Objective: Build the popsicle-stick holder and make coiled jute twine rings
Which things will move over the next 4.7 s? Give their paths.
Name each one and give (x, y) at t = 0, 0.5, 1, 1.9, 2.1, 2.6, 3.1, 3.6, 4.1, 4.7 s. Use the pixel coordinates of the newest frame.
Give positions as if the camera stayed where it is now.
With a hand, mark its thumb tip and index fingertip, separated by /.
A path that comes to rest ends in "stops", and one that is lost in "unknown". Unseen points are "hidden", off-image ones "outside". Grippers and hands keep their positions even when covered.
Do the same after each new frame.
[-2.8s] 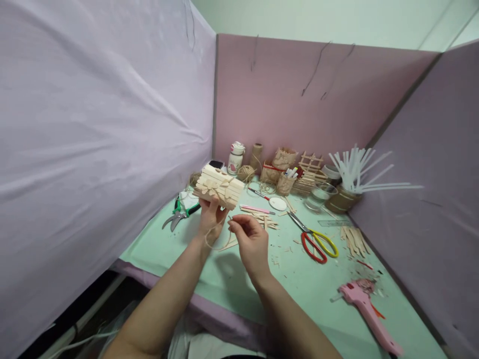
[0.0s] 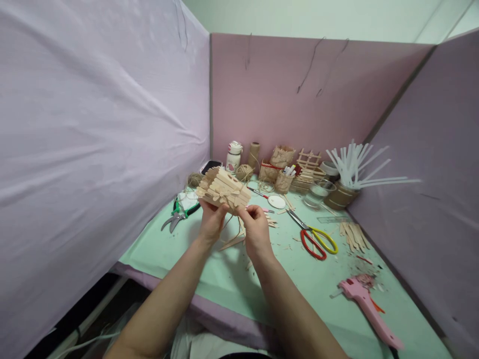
popsicle-stick holder: (223, 190) (224, 191) (239, 203) (260, 195) (259, 195) (257, 195) (254, 197) stops
short piece of jute twine: (232, 217) (232, 218) (241, 227) (246, 217) (245, 213) (242, 211) (239, 211) (238, 210) stops
left hand: (228, 203)/(213, 192) (228, 203)/(215, 192) (235, 206)/(233, 196) (249, 219)/(245, 205) (244, 213)/(247, 208) (245, 215)/(246, 204) (239, 203)/(240, 214) (238, 203)/(234, 218) (231, 198)/(232, 210) (233, 203)/(243, 202)
right hand: (240, 206)/(247, 211) (242, 207)/(249, 211) (257, 205)/(251, 201) (271, 202)/(268, 199) (270, 203)/(269, 199) (270, 202)/(265, 201) (266, 203)/(262, 202) stops

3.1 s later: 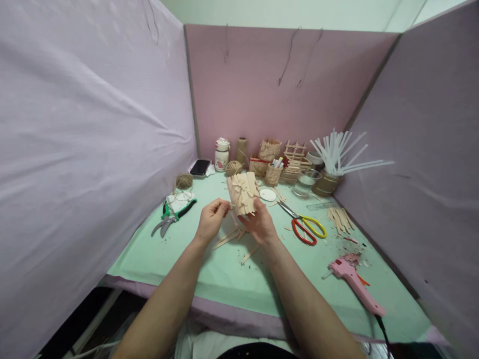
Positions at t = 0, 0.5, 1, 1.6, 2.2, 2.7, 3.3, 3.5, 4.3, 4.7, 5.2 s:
popsicle-stick holder: (243, 192) (243, 193) (242, 194) (243, 194) (242, 193) (241, 194) (244, 193) (244, 194) (241, 194) (238, 196) (232, 198)
short piece of jute twine: (230, 208) (228, 207) (225, 207) (225, 208) (224, 205) (223, 203) (221, 199) (221, 200) (227, 207) hidden hidden
left hand: (229, 201)/(230, 211) (228, 201)/(225, 216) (220, 196)/(223, 208) (222, 201)/(233, 199) (223, 208)/(234, 200) (227, 202)/(229, 200) (231, 205)/(231, 202) (231, 204)/(229, 203) (230, 202)/(228, 206) (231, 202)/(219, 194) (231, 205)/(231, 194)
right hand: (255, 198)/(252, 197) (255, 199)/(252, 198) (255, 198)/(252, 199) (255, 198)/(251, 198) (255, 198)/(252, 199) (255, 198)/(250, 199) (257, 197)/(252, 198) (258, 197)/(251, 198) (257, 197)/(248, 198) (256, 198)/(244, 199) (252, 199)/(240, 198)

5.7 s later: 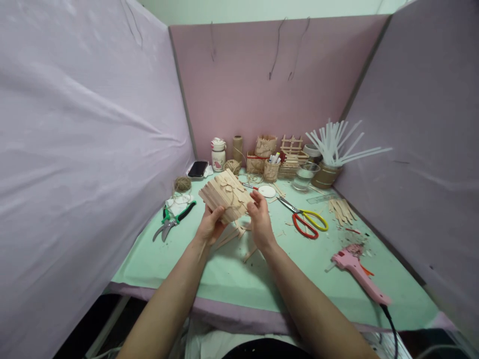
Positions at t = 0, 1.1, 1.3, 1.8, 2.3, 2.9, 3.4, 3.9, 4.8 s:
pink hot glue gun: (356, 271) (356, 271) (356, 271) (356, 271) (356, 271) (356, 271) (356, 271) (356, 268) (280, 243)
right hand: (248, 203)/(252, 192) (243, 215)/(248, 207) (245, 212)/(256, 198) (238, 209)/(256, 190) (240, 209)/(258, 190) (233, 215)/(255, 191) (238, 224)/(255, 195) (353, 276)/(370, 275) (278, 256)/(270, 244)

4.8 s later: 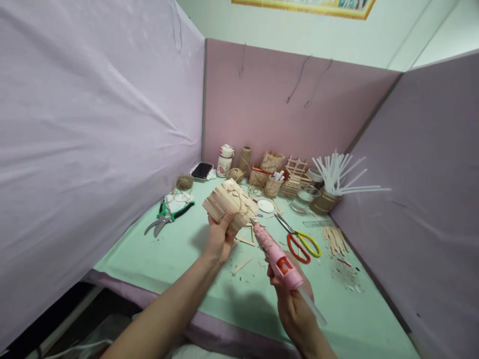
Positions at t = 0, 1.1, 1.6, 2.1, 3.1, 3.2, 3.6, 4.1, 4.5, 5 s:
popsicle-stick holder: (230, 205) (233, 208) (233, 208) (226, 205) (236, 213) (237, 213) (239, 214) (239, 214) (242, 217) (243, 217)
pink hot glue gun: (278, 261) (274, 260) (275, 260) (281, 262) (342, 300) stops
left hand: (233, 209)/(221, 207) (236, 214)/(223, 207) (237, 214)/(222, 207) (236, 215)/(214, 205) (240, 219)/(226, 209) (242, 220)/(226, 210) (243, 222)/(228, 212) stops
right hand: (275, 274)/(266, 261) (269, 272)/(264, 267) (270, 271)/(265, 269) (278, 276)/(274, 274) (264, 263)/(266, 236) (257, 256)/(259, 231) (257, 251)/(259, 229) (254, 251)/(255, 230) (255, 252)/(258, 232) (259, 250)/(259, 231)

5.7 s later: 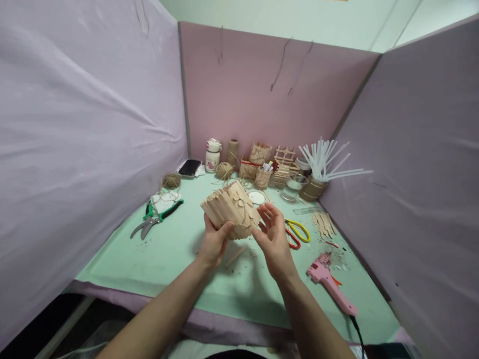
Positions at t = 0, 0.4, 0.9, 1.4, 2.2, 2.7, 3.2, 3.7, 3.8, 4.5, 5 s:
pink hot glue gun: (328, 281) (328, 281) (328, 281) (328, 281) (328, 281) (328, 281) (326, 278) (330, 269) (329, 263) (287, 250) (288, 250)
left hand: (233, 219)/(218, 207) (237, 224)/(221, 207) (238, 225)/(222, 207) (238, 223)/(223, 207) (239, 222)/(223, 206) (231, 218)/(224, 207) (227, 214)/(225, 207) (220, 209)/(227, 205) (221, 210)/(228, 205) (231, 217)/(228, 205) (232, 218)/(227, 204)
right hand: (254, 228)/(265, 206) (252, 231)/(261, 205) (253, 232)/(264, 207) (253, 232)/(264, 208) (253, 231)/(265, 208) (279, 248)/(285, 225) (320, 286)/(335, 279) (328, 277)/(324, 271) (327, 275)/(315, 269) (287, 260)/(269, 260) (287, 262)/(269, 259)

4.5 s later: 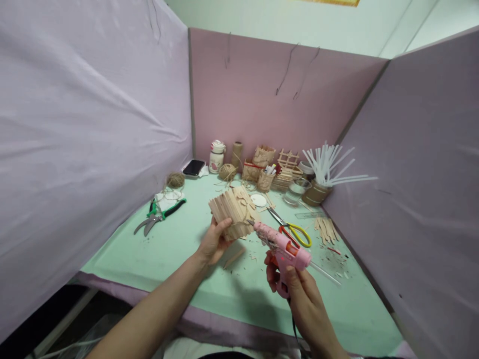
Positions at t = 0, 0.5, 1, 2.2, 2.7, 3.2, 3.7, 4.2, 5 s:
popsicle-stick holder: (234, 213) (232, 212) (216, 206) (206, 205) stops
pink hot glue gun: (285, 252) (286, 253) (280, 244) (251, 231) (240, 231) (235, 230) stops
left hand: (232, 218)/(229, 206) (232, 219)/(229, 205) (214, 206)/(212, 200) (213, 231)/(209, 227) (215, 229)/(217, 225) stops
right hand: (285, 263)/(267, 262) (285, 264)/(267, 261) (279, 254)/(264, 250) (250, 231)/(243, 242) (238, 230)/(234, 242) (236, 231)/(233, 245) stops

